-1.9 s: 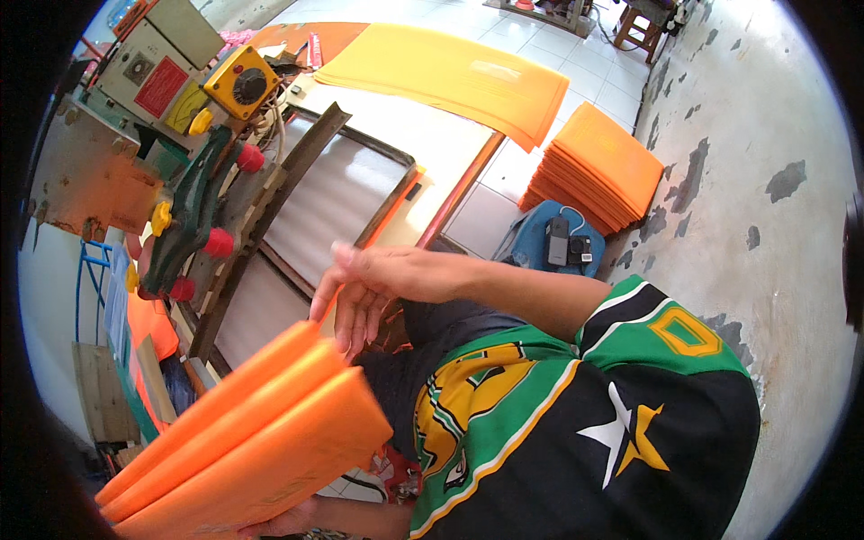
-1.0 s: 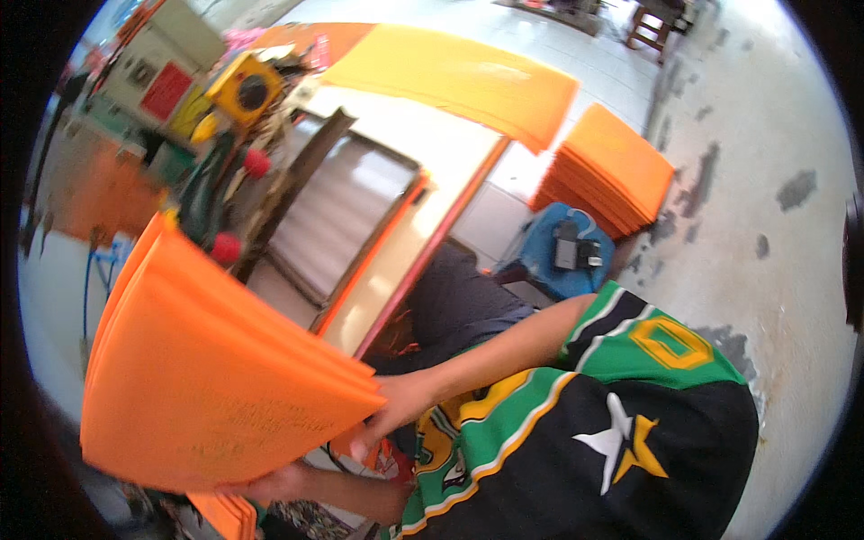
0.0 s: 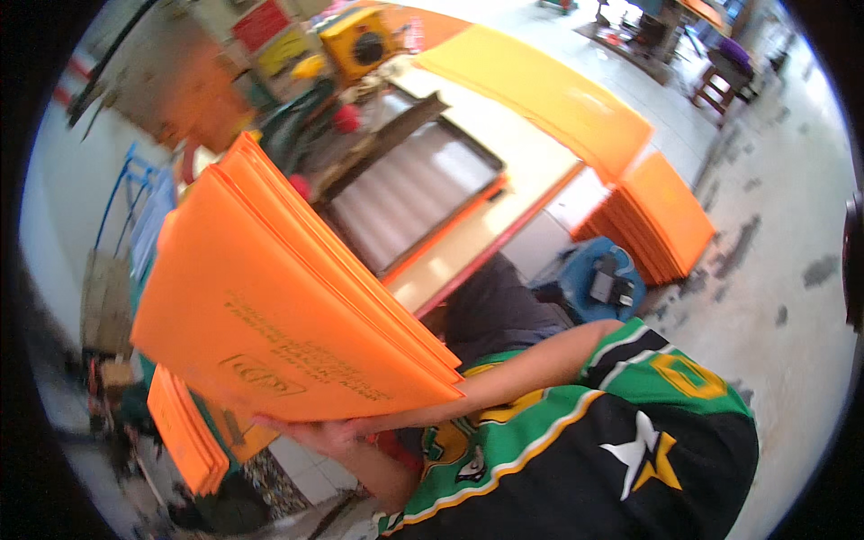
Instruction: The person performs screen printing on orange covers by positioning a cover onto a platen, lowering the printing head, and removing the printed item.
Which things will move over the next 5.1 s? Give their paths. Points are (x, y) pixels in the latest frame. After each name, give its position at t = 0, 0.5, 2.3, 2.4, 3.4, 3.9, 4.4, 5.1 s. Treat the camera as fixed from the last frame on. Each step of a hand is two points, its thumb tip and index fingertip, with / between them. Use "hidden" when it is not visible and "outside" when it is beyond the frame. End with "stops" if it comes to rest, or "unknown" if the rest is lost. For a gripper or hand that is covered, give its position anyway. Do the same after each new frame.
bundle of orange folders: (277, 304) (338, 169) (688, 181) (686, 181) (676, 200) stops
left hand: (299, 431)/(261, 395) (255, 435)/(246, 340) (332, 407)/(335, 361) (333, 406)/(336, 361) (326, 402)/(330, 372) stops
right hand: (356, 439)/(336, 395) (410, 327)/(391, 266) (693, 207)/(687, 204) (692, 208)/(686, 204) (682, 223)/(672, 228) (679, 225)/(665, 236) (680, 190)/(685, 196) (682, 210)/(677, 201)

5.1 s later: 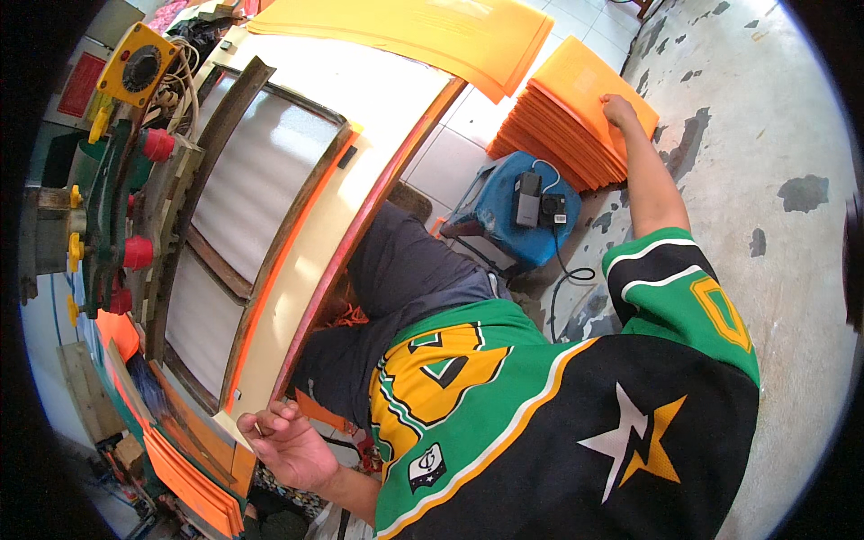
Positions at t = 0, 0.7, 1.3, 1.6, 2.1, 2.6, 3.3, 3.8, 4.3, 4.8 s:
left hand: (260, 447)/(250, 416) (265, 446)/(258, 415) (226, 457)/(218, 442) (208, 436)/(202, 428) (210, 427)/(210, 421) (213, 421)/(214, 417) (212, 423)/(214, 419) (212, 421)/(215, 415) (209, 432)/(211, 423) (211, 425)/(211, 417)
right hand: (606, 107)/(599, 98) (602, 107)/(600, 102) outside (374, 44)/(365, 39) (359, 61)/(353, 57) (365, 55)/(369, 53) (367, 48)/(376, 44) (389, 22)/(394, 29) (377, 31)/(371, 26) (391, 21)/(390, 15)

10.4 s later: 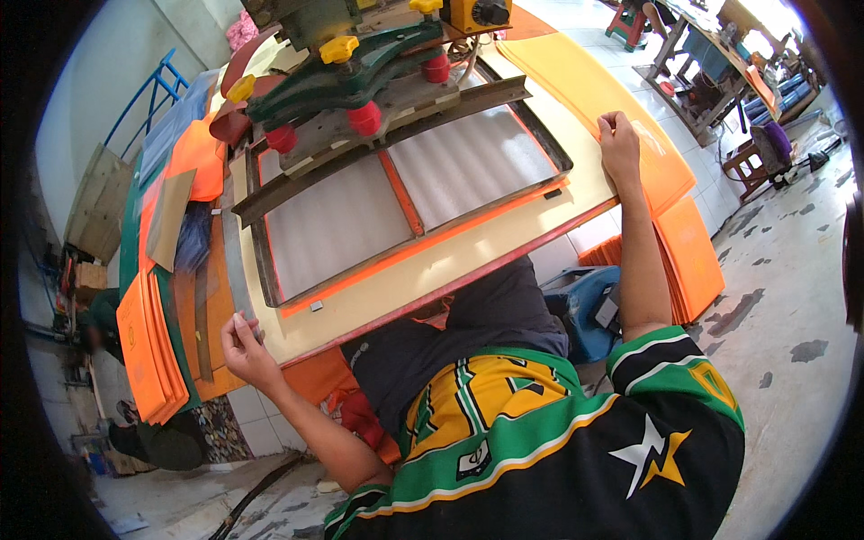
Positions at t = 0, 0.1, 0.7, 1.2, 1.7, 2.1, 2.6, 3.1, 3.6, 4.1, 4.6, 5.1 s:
left hand: (236, 318)/(242, 313) (237, 317)/(242, 313) (236, 317)/(242, 312) (235, 319)/(239, 313) (233, 322)/(237, 318) (241, 318)/(247, 314) (239, 331)/(247, 322) (410, 350)/(396, 324) (409, 366)/(394, 362) (395, 367)/(384, 365) (195, 327)/(198, 329) (181, 313)/(183, 322)
right hand: (604, 119)/(606, 122) (604, 119)/(606, 122) (607, 117)/(609, 120) (605, 119)/(607, 121) (602, 118)/(603, 121) (607, 118)/(609, 115) (648, 107)/(649, 102) (425, 326)/(423, 306) (410, 356)/(411, 339) (412, 355)/(412, 334) (433, 369)/(429, 357) (436, 379)/(434, 371)

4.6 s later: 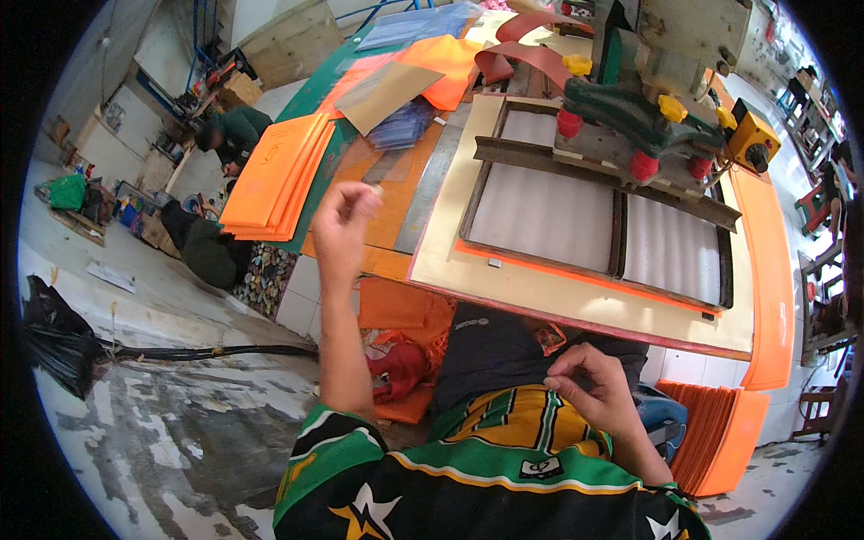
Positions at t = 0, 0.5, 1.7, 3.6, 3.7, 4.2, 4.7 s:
left hand: (371, 197)/(370, 200) (336, 174)/(330, 182) (319, 201)/(314, 193) (387, 240)/(387, 228) (386, 239)/(385, 226) (375, 246)/(376, 235) (380, 244)/(380, 233)
right hand: (554, 381)/(559, 370) (545, 390)/(548, 383) (622, 394)/(615, 374) (789, 363)/(781, 372) (788, 361)/(779, 370) (781, 358)/(769, 365) (791, 359)/(786, 361)

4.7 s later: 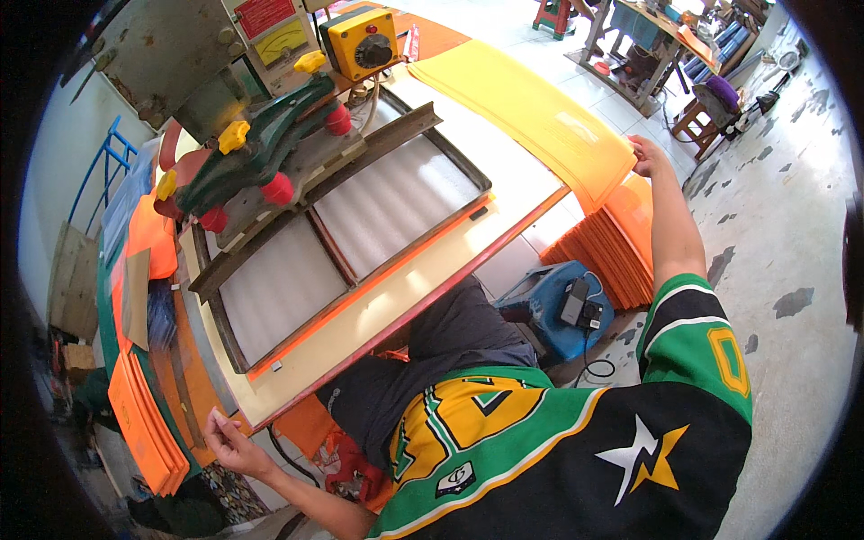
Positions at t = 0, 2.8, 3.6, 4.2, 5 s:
orange printed cover sheet: (536, 111) (442, 340) (409, 358) (415, 334) (413, 338)
left hand: (219, 419)/(215, 410) (257, 454)/(260, 445) (237, 438)/(239, 440) (257, 400)/(265, 413) (263, 402)/(270, 415)

